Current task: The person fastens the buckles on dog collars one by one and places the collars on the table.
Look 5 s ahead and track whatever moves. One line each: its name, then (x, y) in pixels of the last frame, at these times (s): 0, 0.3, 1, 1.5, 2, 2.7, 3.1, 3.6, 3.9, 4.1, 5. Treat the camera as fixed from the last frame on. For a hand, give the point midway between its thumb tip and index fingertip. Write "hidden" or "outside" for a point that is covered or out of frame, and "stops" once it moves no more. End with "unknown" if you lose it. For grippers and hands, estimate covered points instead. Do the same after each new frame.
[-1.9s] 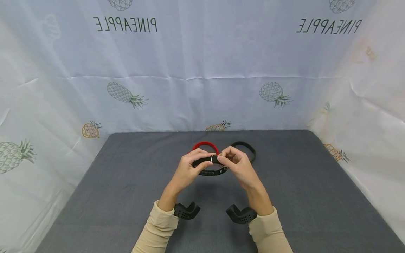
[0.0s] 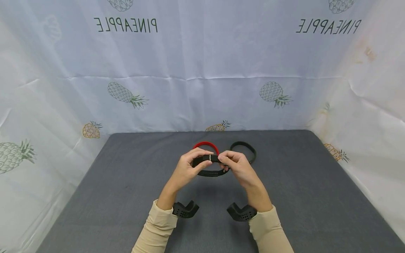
black dog collar: (210, 166) (210, 166) (208, 164) (207, 163) (207, 162) (205, 161) (204, 158) (200, 154) (196, 150) (193, 149) (176, 150)
left hand: (212, 161) (213, 161) (207, 157) (203, 153) (203, 153) (200, 152) (188, 151) (171, 149) (163, 147) (158, 146) (138, 145)
right hand: (218, 161) (219, 162) (220, 160) (222, 160) (222, 161) (220, 161) (218, 158) (212, 154) (205, 152) (202, 151) (183, 156)

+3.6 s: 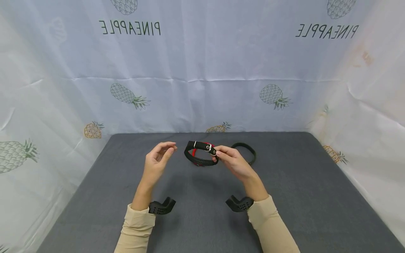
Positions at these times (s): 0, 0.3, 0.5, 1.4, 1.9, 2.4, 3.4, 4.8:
black dog collar: (201, 154) (197, 150) (194, 149) (178, 150) (173, 148) (171, 149) (172, 152) (170, 154)
left hand: (173, 149) (165, 147) (161, 146) (141, 144) stops
right hand: (213, 154) (206, 152) (204, 152) (184, 156) (177, 157) (173, 158) (171, 160) (167, 164)

